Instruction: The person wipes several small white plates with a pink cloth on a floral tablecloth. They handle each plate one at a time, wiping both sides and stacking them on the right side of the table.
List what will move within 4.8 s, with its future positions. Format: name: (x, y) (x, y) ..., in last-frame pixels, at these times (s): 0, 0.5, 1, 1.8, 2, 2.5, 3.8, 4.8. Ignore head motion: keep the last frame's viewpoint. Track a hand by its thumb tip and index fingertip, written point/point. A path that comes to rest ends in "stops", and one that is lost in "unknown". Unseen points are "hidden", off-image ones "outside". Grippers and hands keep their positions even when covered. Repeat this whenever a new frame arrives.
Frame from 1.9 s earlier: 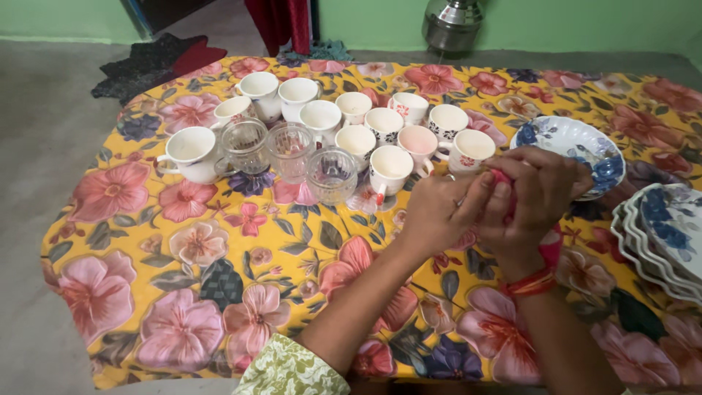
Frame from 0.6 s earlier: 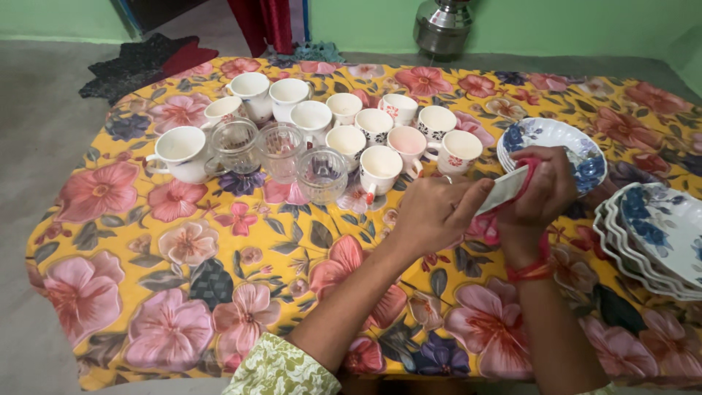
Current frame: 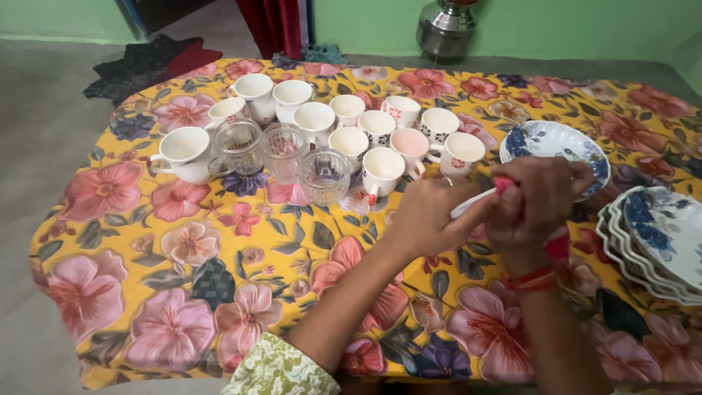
small white plate with blue flowers: (478, 201) (492, 192) (497, 192) (496, 189) (489, 185) (485, 191) (457, 162) (464, 164)
pink cloth: (506, 189) (517, 189) (523, 184) (513, 184) (515, 196) (512, 185) (476, 161) (498, 150)
left hand: (494, 202)/(483, 203) (491, 194)/(482, 193) (492, 197)/(483, 200) (486, 189)/(477, 189) (458, 166)/(454, 184) (494, 195)/(482, 201) (403, 138)/(433, 138) (419, 140)/(431, 176)
right hand: (508, 182)/(500, 175) (540, 168)/(515, 163) (546, 168)/(517, 164) (540, 163)/(514, 161) (549, 158)/(522, 162) (524, 181)/(513, 170) (479, 174)/(499, 124) (493, 156)/(529, 113)

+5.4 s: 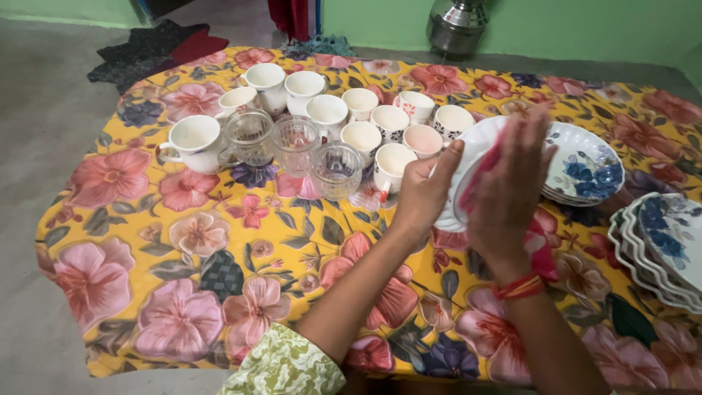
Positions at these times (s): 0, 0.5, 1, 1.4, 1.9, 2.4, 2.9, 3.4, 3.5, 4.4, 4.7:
small white plate with blue flowers: (474, 173) (469, 152) (478, 165) (456, 148) (463, 200) (490, 186) (456, 152) (467, 168) (475, 173) (506, 190) (455, 204)
pink cloth: (485, 170) (431, 175) (505, 166) (445, 174) (469, 191) (530, 171) (480, 170) (470, 181) (489, 180) (572, 179) (550, 192)
left hand: (454, 150)/(461, 180) (411, 135)/(441, 145) (425, 135)/(456, 167) (397, 139)/(433, 127) (461, 165)/(490, 159) (466, 172)/(499, 178) (394, 130)/(450, 119) (451, 149)/(476, 148) (454, 157)/(481, 154) (449, 181)/(459, 140) (426, 173)/(440, 125)
right hand: (488, 155)/(517, 112) (429, 205)/(445, 147) (522, 165)/(543, 116) (451, 192)/(462, 141) (477, 179)/(484, 126) (556, 160)/(547, 123) (493, 178)/(494, 133) (477, 176)/(497, 122) (509, 161)/(526, 111) (602, 166)/(570, 168) (592, 158)/(589, 156)

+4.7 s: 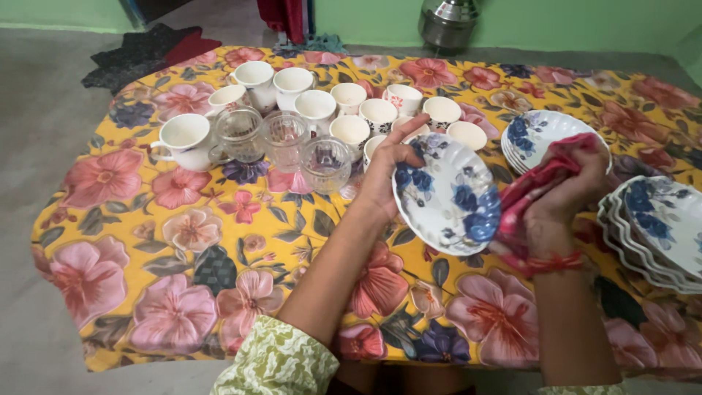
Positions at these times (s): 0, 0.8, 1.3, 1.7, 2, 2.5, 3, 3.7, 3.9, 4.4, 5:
small white plate with blue flowers: (446, 194) (439, 188) (448, 182) (453, 185) (460, 187) (462, 176) (460, 186) (455, 189) (459, 192) (458, 189) (457, 185)
pink cloth: (542, 181) (450, 177) (450, 183) (458, 182) (472, 173) (445, 192) (457, 180) (462, 172) (467, 169) (476, 162) (478, 165)
left hand: (416, 164)/(430, 116) (439, 155)/(445, 120) (447, 138)/(459, 109) (458, 147)/(477, 117) (456, 148)/(479, 120) (440, 139)/(457, 128) (438, 137)/(447, 139) (443, 144)/(468, 130) (445, 146)/(469, 131) (442, 140)/(471, 127) (450, 137)/(472, 123)
right hand: (582, 146)/(580, 143) (446, 170)/(454, 143) (445, 176)/(454, 139) (440, 177)/(464, 148) (460, 165)/(487, 147) (434, 187)/(451, 159) (443, 180)/(469, 150) (443, 172)/(475, 142) (451, 164)/(480, 141) (463, 158)/(487, 138) (459, 164)/(492, 137)

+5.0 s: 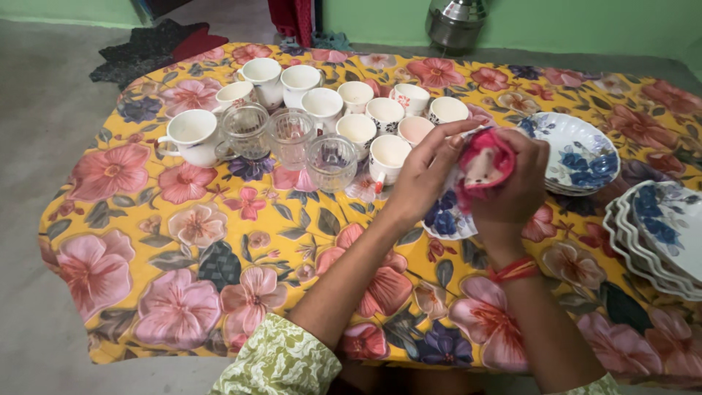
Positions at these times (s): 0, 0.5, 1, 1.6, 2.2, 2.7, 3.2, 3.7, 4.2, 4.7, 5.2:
small white plate with blue flowers: (463, 187) (457, 142) (467, 182) (463, 178) (474, 167) (469, 174) (444, 137) (445, 137) (444, 152) (453, 183) (461, 195)
pink cloth: (485, 167) (449, 178) (487, 165) (473, 169) (469, 170) (451, 188) (438, 184) (415, 193) (432, 202) (443, 180) (470, 171)
left hand: (457, 138)/(479, 124) (408, 111)/(429, 89) (463, 143)/(481, 120) (460, 138)/(476, 118) (456, 138)/(469, 111) (459, 146)/(470, 120) (417, 118)/(419, 85) (409, 119)/(414, 89) (405, 113)/(418, 100) (438, 134)/(464, 127) (453, 143)/(477, 133)
right hand: (465, 166)/(500, 139) (433, 180)/(459, 145) (474, 157)/(501, 135) (457, 161)/(486, 134) (459, 159)/(483, 137) (445, 167)/(463, 143) (435, 190)/(444, 158) (415, 208)/(419, 176) (427, 209)/(418, 193) (434, 184)/(454, 152) (460, 163)/(482, 145)

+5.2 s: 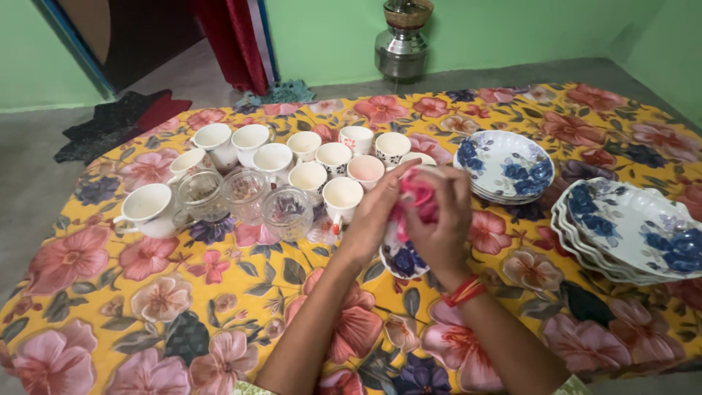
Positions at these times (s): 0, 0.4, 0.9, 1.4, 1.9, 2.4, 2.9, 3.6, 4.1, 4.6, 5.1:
small white plate with blue flowers: (412, 224) (408, 219) (411, 220) (412, 221) (413, 220) (411, 219) (410, 220) (410, 221) (410, 204) (410, 197) (409, 197)
pink cloth: (416, 201) (401, 209) (409, 209) (421, 192) (423, 191) (426, 189) (425, 191) (413, 195) (427, 189) (411, 195) (396, 212)
left hand: (393, 178)/(417, 164) (383, 178)/(409, 162) (400, 187)/(414, 166) (395, 182)/(411, 165) (391, 176)/(407, 167) (393, 175)/(406, 166) (386, 178)/(401, 168) (385, 182)/(399, 169) (388, 176)/(381, 151) (384, 179)/(388, 161) (388, 177)/(389, 158)
right hand: (406, 195)/(420, 176) (394, 211)/(400, 182) (398, 209)/(408, 180) (414, 189)/(428, 169) (414, 189)/(428, 169) (419, 185)/(432, 165) (419, 188)/(430, 168) (402, 192)/(413, 175) (419, 184)/(434, 165) (404, 192)/(417, 171) (391, 215)/(398, 185)

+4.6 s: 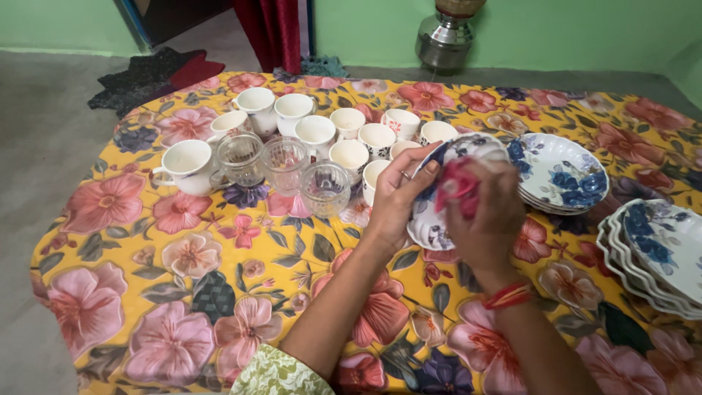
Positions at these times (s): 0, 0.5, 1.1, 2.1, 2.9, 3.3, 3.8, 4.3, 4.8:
small white plate with blue flowers: (456, 191) (455, 191) (454, 188) (451, 178) (463, 202) (448, 165) (540, 134) (572, 153) (555, 164)
pink cloth: (457, 189) (439, 204) (449, 194) (430, 209) (483, 182) (476, 185) (551, 179) (555, 183) (556, 171)
left hand: (432, 168)/(438, 150) (436, 167)/(439, 147) (437, 168)/(438, 146) (431, 164)/(432, 141) (448, 174)/(453, 161) (394, 154)/(405, 129) (449, 185)/(451, 149) (458, 194)/(470, 164) (466, 201)/(479, 172)
right hand: (449, 185)/(469, 165) (432, 207)/(447, 176) (441, 194)/(458, 169) (426, 214)/(442, 183) (471, 178)/(498, 159) (465, 183)/(486, 160) (543, 166)/(573, 166) (550, 184)/(590, 183) (543, 172)/(576, 164)

